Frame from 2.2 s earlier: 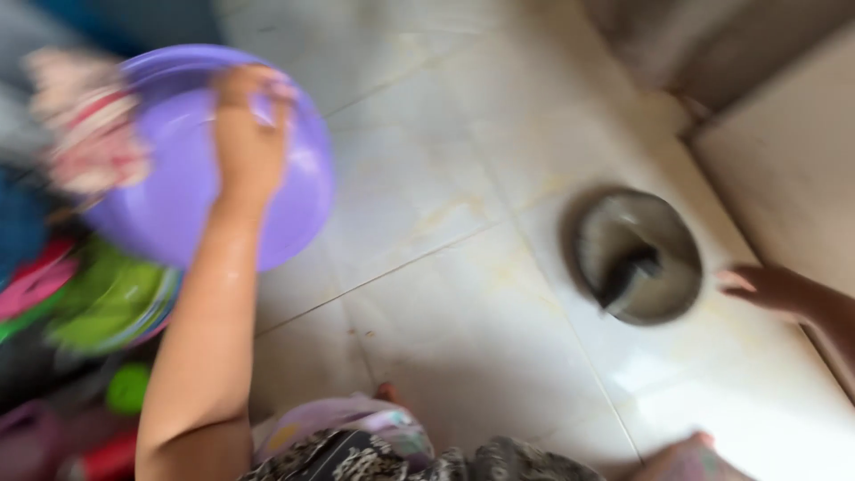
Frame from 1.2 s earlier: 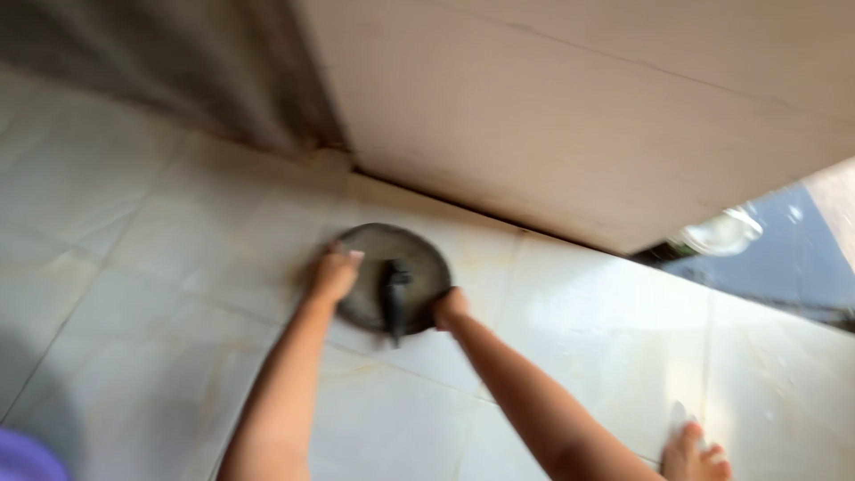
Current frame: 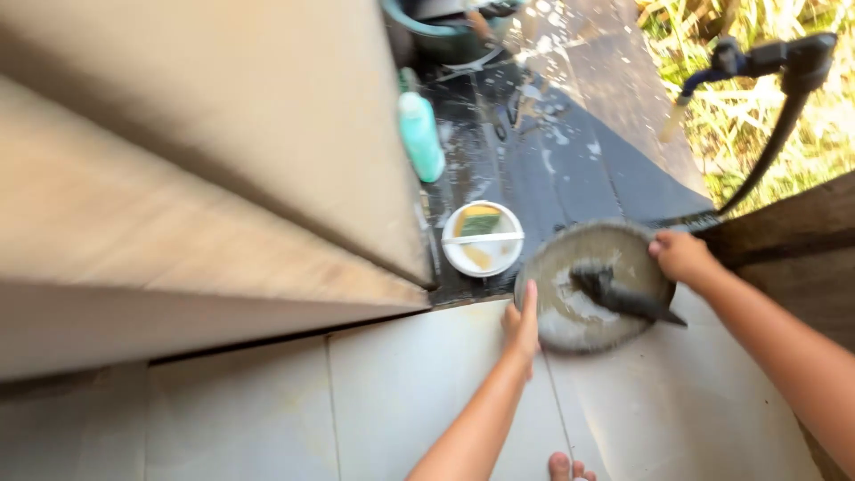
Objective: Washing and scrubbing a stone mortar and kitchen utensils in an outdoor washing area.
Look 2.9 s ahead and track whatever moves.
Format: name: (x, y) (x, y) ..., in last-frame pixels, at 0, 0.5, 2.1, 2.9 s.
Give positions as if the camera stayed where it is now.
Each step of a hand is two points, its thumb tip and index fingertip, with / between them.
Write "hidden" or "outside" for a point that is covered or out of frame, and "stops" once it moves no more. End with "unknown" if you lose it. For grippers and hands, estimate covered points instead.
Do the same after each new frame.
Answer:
oval grey stone mortar: (596, 287) (605, 184) (596, 193) (596, 193)
dark stone pestle: (620, 297) (620, 192) (615, 203) (615, 203)
left hand: (528, 288)/(518, 313) (561, 198)/(541, 195) (389, 464)/(394, 450) (611, 188)/(621, 189)
right hand: (647, 248)/(652, 240) (654, 166)/(655, 164) (550, 86)/(562, 75) (672, 10)/(673, 31)

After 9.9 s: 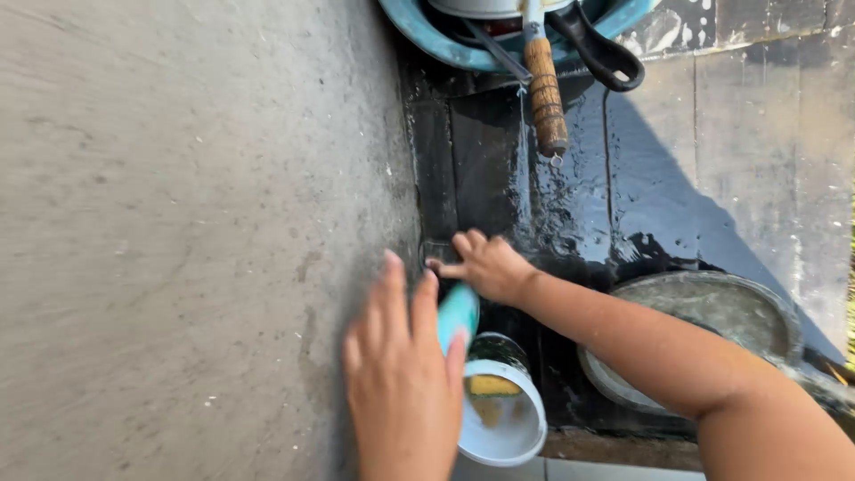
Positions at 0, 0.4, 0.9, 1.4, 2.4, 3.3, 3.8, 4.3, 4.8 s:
green-bristled scrub brush: (457, 257) (453, 194) (475, 249) (525, 189) (455, 221) (543, 186) (497, 255) (508, 145) (754, 160)
turquoise soap bottle: (458, 315) (436, 326) (448, 346) (446, 325) (421, 72) (418, 66) (416, 84) stops
small white bucket with sponge: (498, 406) (498, 406) (498, 406) (498, 406) (498, 406) (498, 406) (498, 406) (488, 401) (561, 176)
left hand: (449, 325)/(412, 266) (443, 377)/(424, 328) (438, 373)/(435, 340) (449, 336)/(416, 318) (377, 30)/(379, 42) (378, 30)/outside (466, 204)/(419, 138) (457, 382)/(470, 343) (511, 185)/(488, 155)
right hand: (490, 229)/(480, 209) (460, 191)/(429, 163) (507, 237)/(486, 206) (574, 200)/(561, 174) (497, 225)/(469, 186) (557, 225)/(530, 194) (548, 230)/(518, 212) (549, 146)/(559, 116) (728, 174)/(745, 142)

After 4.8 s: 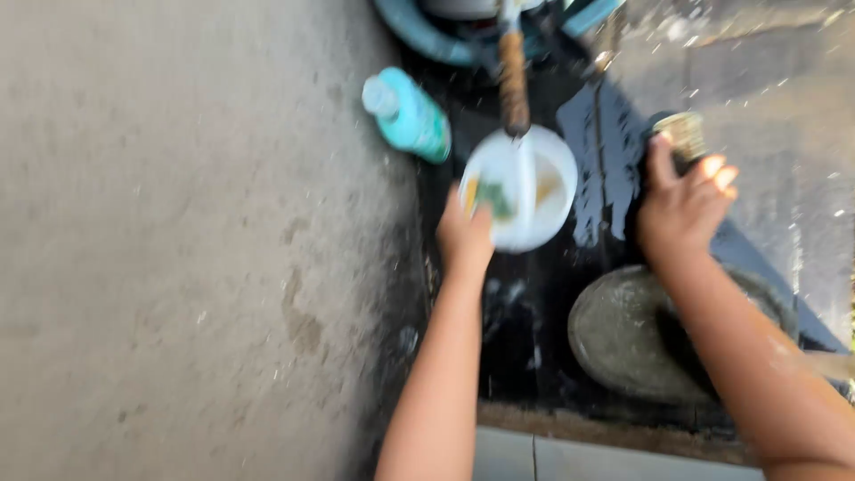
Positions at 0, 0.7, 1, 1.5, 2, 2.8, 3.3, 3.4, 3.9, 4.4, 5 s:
green-bristled scrub brush: (680, 147) (499, 198) (433, 216) (421, 276) (443, 366) (453, 243) (453, 243) (453, 243) (453, 243) hidden hidden
small white bucket with sponge: (518, 190) (454, 244) stops
left hand: (482, 206)/(460, 184) (387, 322)/(361, 303) (378, 383)/(345, 358) (386, 344)/(365, 321) (390, 342)/(383, 318) (390, 343)/(390, 324) (388, 339)/(387, 321) (390, 338)/(389, 319) (389, 339)/(386, 320) (384, 353)/(380, 334) (388, 354)/(384, 339)
right hand: (675, 165)/(676, 134) (468, 344)/(463, 330) (442, 230)/(405, 219) (450, 296)/(419, 283) (462, 367)/(445, 383) (422, 311)/(417, 292) (430, 323)/(420, 305) (432, 325)/(419, 308) (440, 333)/(424, 318) (447, 368)/(436, 341) (481, 414)/(467, 420)

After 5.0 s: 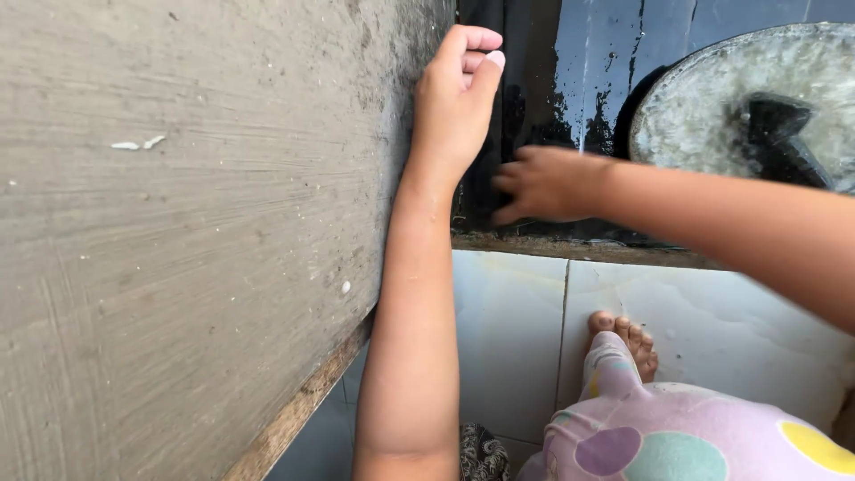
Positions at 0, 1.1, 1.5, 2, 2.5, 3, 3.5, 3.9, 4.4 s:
green-bristled scrub brush: hidden outside (602, 84) (606, 95) (595, 141) (623, 137) (614, 118) (633, 17) outside
left hand: (498, 53)/(494, 38) (536, 56)/(539, 40) (528, 51)/(529, 34) (521, 53)/(527, 36) (533, 55)/(533, 40) (552, 50)/(552, 35) (559, 42)/(558, 27) stops
right hand: (545, 210)/(520, 223) (607, 1)/outside (570, 130)/(574, 82) (572, 146)/(586, 102) (557, 181)/(570, 135) outside (561, 158)/(595, 76) (588, 77)/(597, 14) (664, 22)/outside

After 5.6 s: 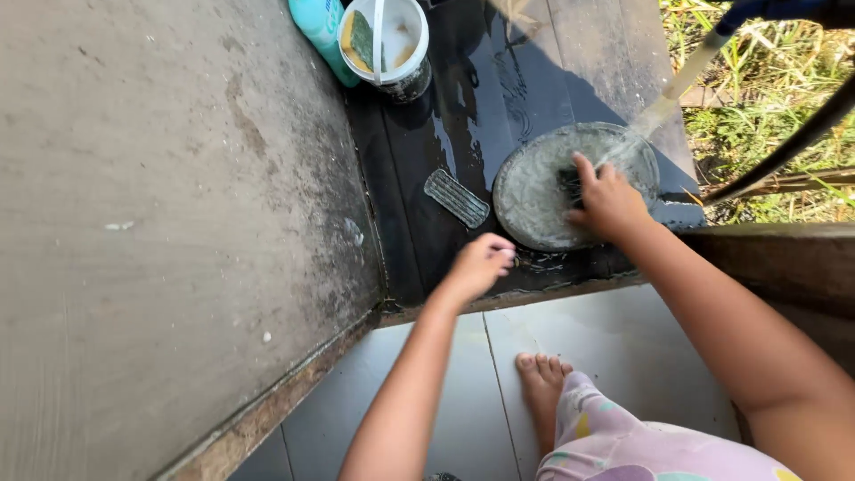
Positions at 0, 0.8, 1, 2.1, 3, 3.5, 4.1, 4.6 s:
oval grey stone mortar: (574, 186) (572, 194) (575, 200) (573, 183) (557, 169) (519, 116) (507, 123) (496, 129)
dark stone pestle: (583, 191) (459, 269) (444, 259) (427, 267) (427, 290) (418, 285) (377, 283) (370, 288)
green-bristled scrub brush: (457, 198) (457, 198) (457, 198) (457, 198) (457, 198) (457, 198) (389, 252) (607, 185)
left hand: (506, 252)/(506, 246) (477, 243)/(458, 247) (465, 233)/(429, 246) (449, 241)/(414, 246) (440, 259)/(409, 263) (439, 267)/(411, 272) (406, 266)/(380, 273) (419, 269)/(391, 271)
right hand: (570, 208)/(585, 156) (616, 179)/(655, 155) (623, 185)/(660, 171) (619, 145)/(648, 134) (547, 232)/(563, 164) (522, 168)/(505, 121) (420, 280)/(388, 258) (591, 222)/(561, 254)

